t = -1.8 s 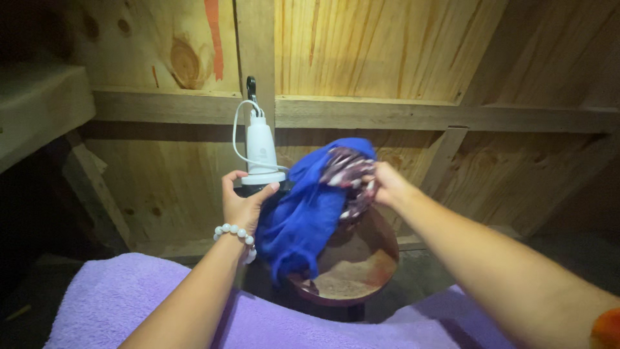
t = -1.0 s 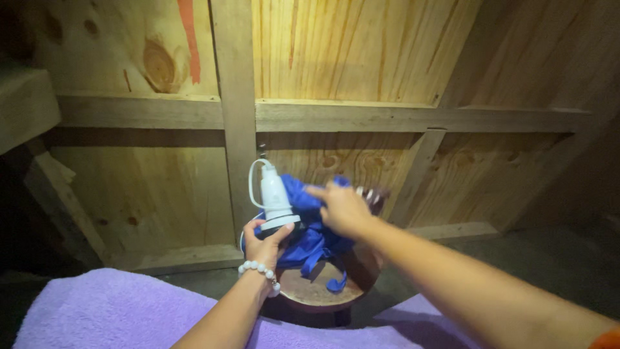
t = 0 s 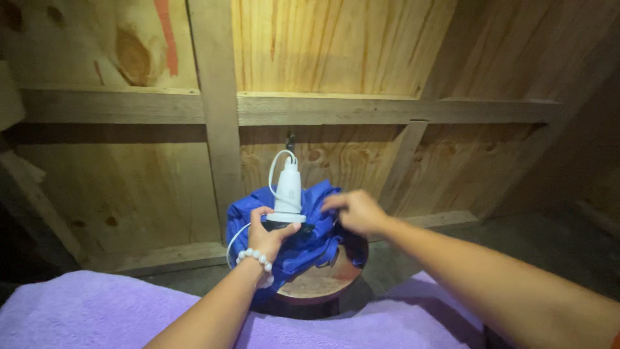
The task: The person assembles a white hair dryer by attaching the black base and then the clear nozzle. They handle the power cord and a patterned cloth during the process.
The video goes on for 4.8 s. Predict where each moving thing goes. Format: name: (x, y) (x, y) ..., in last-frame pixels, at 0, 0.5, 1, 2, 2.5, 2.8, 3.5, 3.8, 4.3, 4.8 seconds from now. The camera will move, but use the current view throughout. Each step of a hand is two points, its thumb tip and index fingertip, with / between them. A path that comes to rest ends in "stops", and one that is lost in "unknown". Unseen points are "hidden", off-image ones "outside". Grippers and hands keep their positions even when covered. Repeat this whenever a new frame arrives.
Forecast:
white fan motor with black hub, hook and cord: (288, 199) (287, 197) (288, 196) (295, 200) (295, 200) (295, 202) (298, 202) (297, 200) (301, 202) (295, 200)
blue fabric bag: (302, 238) (313, 234) (305, 246) (322, 229) (316, 230) (321, 228) (317, 245) (320, 244) (325, 238) (302, 273)
dark patterned cloth: (353, 240) (352, 161) (359, 241) (374, 176) (363, 146) (366, 143) (358, 209) (357, 206) (365, 176) (336, 162)
left hand: (298, 226)/(271, 210) (298, 222)/(278, 217) (302, 223)/(279, 216) (311, 228)/(282, 217) (311, 230)/(281, 220) (312, 231)/(281, 221) (314, 234)/(283, 220) (314, 233)/(282, 221) (318, 235)/(285, 221) (310, 231)/(283, 220)
right hand: (345, 215)/(323, 207) (370, 109)/(371, 92) (340, 233)/(358, 202) (384, 159)/(382, 155) (382, 119)/(376, 106) (373, 110)/(369, 111) (334, 190)/(326, 175) (344, 200)/(337, 179) (376, 167)/(370, 158) (346, 147)/(340, 142)

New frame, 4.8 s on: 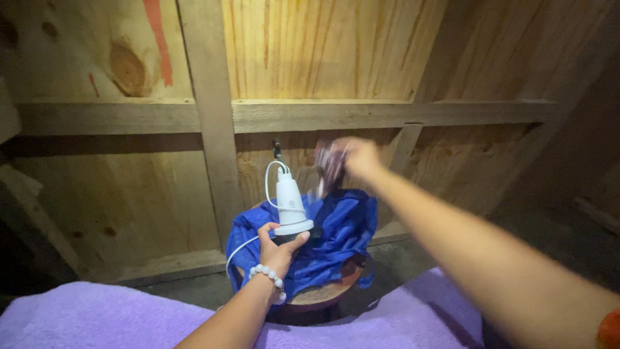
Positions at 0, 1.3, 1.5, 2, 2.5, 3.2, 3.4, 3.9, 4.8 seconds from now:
white fan motor with black hub, hook and cord: (291, 206) (262, 164) (253, 164) (270, 160) (273, 167) (254, 167) (243, 172) (238, 158) (299, 168)
dark patterned cloth: (329, 167) (322, 236) stops
left hand: (307, 236)/(279, 225) (273, 205)/(240, 180) (266, 202)/(229, 180) (266, 202)/(240, 167) (254, 171)/(264, 173) (228, 172)/(250, 186) (219, 186)/(233, 186) (248, 170)/(255, 169) (235, 206)/(242, 205)
right hand: (340, 152)/(334, 146) (277, 199)/(272, 191) (271, 192)/(267, 185) (246, 166)/(244, 178) (265, 158)/(249, 183) (255, 158)/(249, 178) (255, 158)/(250, 170) (243, 216)/(262, 160) (337, 161)/(312, 172)

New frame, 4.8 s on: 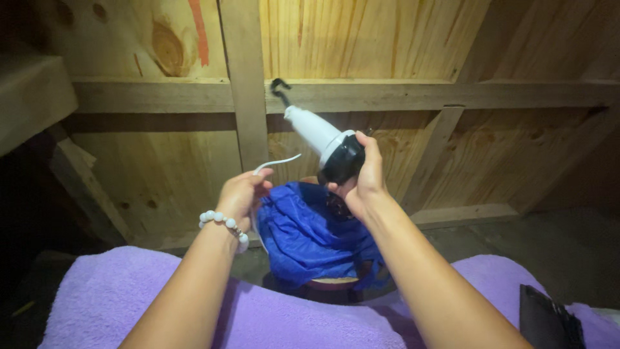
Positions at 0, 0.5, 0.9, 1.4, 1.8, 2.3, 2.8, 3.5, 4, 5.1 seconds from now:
white fan motor with black hub, hook and cord: (324, 140) (351, 142) (331, 136) (323, 136) (382, 127) (319, 129) (323, 126) (373, 141) (345, 138) (319, 114)
left hand: (261, 178)/(268, 177) (225, 167)/(229, 169) (287, 178)/(297, 179) (296, 185)/(286, 197) (223, 157)/(224, 163) (296, 124)/(302, 137) (299, 149)/(303, 142) (242, 244)/(238, 248) (249, 154)/(260, 163) (288, 175)/(296, 161)
right hand: (363, 133)/(337, 144) (395, 141)/(362, 155) (365, 150)/(337, 152) (364, 151)/(325, 150) (421, 143)/(386, 141) (356, 152)/(318, 144) (359, 147)/(332, 143) (405, 156)/(377, 156) (384, 156)/(352, 157) (364, 132)/(330, 131)

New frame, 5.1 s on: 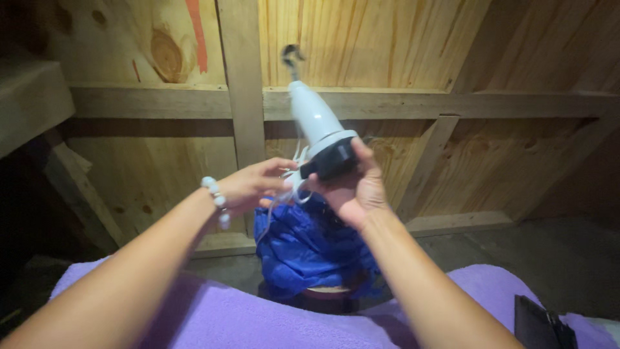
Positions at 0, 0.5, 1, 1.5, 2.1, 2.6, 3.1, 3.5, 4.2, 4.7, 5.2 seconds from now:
white fan motor with black hub, hook and cord: (318, 124) (371, 132) (389, 127) (331, 164) (322, 186) (356, 145) (335, 169) (312, 177) (297, 177) (302, 177) (315, 184)
left hand: (287, 182)/(295, 169) (239, 199)/(247, 195) (237, 172)/(238, 182) (315, 206)/(315, 212) (320, 228)/(322, 225) (318, 234)/(313, 212) (326, 216)/(315, 201) (327, 175)/(344, 186) (327, 175)/(328, 178) (332, 175)/(327, 179) (295, 165)/(331, 173)
right hand: (360, 142)/(328, 140) (402, 147)/(383, 145) (430, 137)/(396, 136) (375, 161)/(346, 173) (354, 172)/(338, 185) (405, 139)/(361, 161) (381, 163)/(343, 185) (361, 161)/(336, 194) (347, 169)/(343, 170) (351, 169)/(349, 164) (326, 186)/(339, 161)

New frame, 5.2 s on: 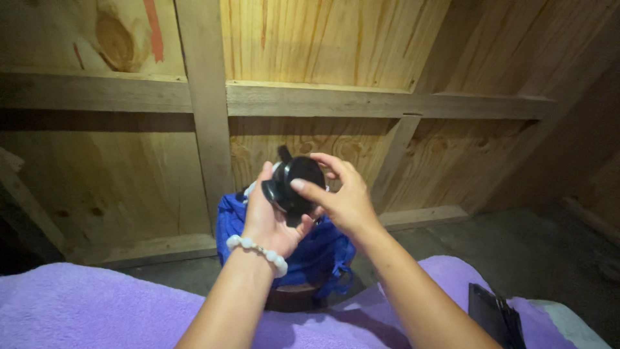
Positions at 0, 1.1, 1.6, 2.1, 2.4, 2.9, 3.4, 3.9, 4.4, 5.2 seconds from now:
white fan motor with black hub, hook and cord: (287, 184) (274, 166) (260, 171) (264, 175) (262, 177) (262, 187) (263, 199) (271, 193) (266, 180) (268, 161)
left hand: (264, 164)/(303, 173) (251, 143)/(276, 148) (242, 153)/(255, 152) (250, 157)/(255, 155) (243, 151)/(248, 153) (253, 167)/(252, 165) (251, 182)/(256, 182) (263, 173)/(265, 171) (266, 161)/(265, 159) (310, 161)/(292, 156)
right hand: (299, 187)/(311, 160) (291, 189)/(315, 140) (296, 173)/(313, 153) (289, 197)/(301, 146) (291, 206)/(298, 152) (300, 174)/(286, 178) (282, 214)/(299, 168) (308, 170)/(295, 209) (294, 190)/(304, 162) (321, 158)/(288, 168)

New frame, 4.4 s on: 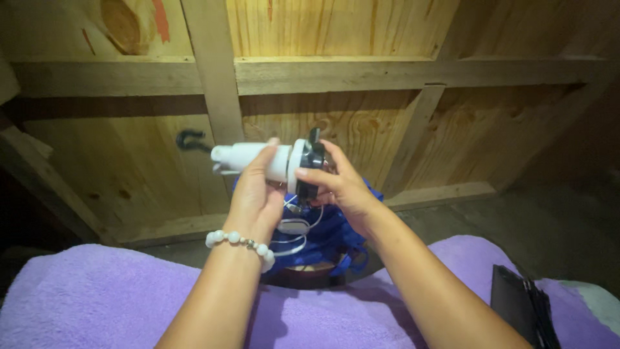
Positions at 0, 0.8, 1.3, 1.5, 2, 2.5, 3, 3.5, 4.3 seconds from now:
white fan motor with black hub, hook and cord: (272, 163) (272, 143) (286, 128) (304, 116) (306, 98) (329, 103) (313, 103) (293, 132) (299, 158)
left hand: (272, 143)/(271, 141) (315, 142)/(297, 137) (327, 141)/(319, 143) (334, 164)/(320, 129) (339, 137)/(293, 116) (325, 162)/(332, 142) (324, 176)/(322, 141) (319, 175)/(312, 163) (249, 172)/(241, 155)
right hand: (301, 173)/(312, 142) (329, 138)/(294, 150) (350, 128)/(308, 132) (363, 118)/(313, 126) (361, 115)/(306, 121) (370, 112)/(324, 110) (367, 111)/(322, 108) (349, 122)/(320, 131) (342, 142)/(332, 136)

